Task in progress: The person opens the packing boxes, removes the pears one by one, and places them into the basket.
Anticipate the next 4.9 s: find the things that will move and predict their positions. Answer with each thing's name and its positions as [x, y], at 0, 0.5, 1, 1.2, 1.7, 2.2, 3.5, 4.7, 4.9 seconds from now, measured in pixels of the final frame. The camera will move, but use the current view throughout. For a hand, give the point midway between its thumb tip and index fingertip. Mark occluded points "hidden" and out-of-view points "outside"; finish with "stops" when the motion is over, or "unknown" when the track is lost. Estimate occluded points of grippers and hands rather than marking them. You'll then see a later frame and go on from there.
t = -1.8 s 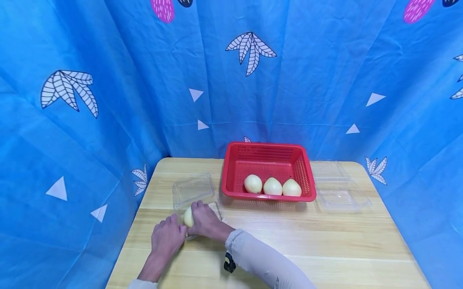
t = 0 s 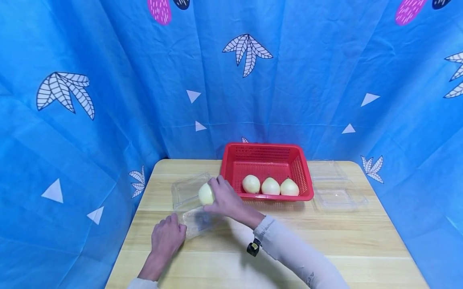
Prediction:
pale yellow pear: [207, 194] [220, 179] [230, 175] [232, 175] [233, 177] [233, 178] [233, 182] stops
right hand: [203, 197] [216, 181] [226, 176] [229, 176] [230, 177] [229, 178] [231, 182] [231, 185] [230, 186]

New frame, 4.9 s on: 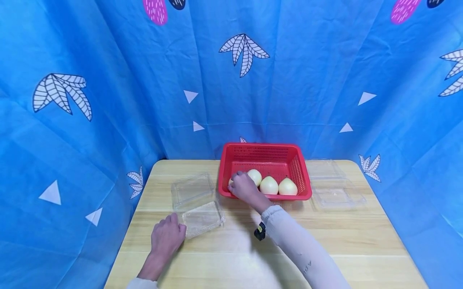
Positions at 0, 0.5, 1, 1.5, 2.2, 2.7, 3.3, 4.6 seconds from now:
clear plastic clamshell box: [196, 206] [196, 206] [196, 206] [196, 206] [196, 207] [195, 200] [197, 191] [197, 185]
left hand: [173, 227] [173, 227] [174, 228] [173, 227] [174, 226] [171, 216] [170, 201] [170, 193]
right hand: [228, 186] [224, 189] [219, 201] [216, 211] [217, 208] [214, 209] [208, 208] [204, 202]

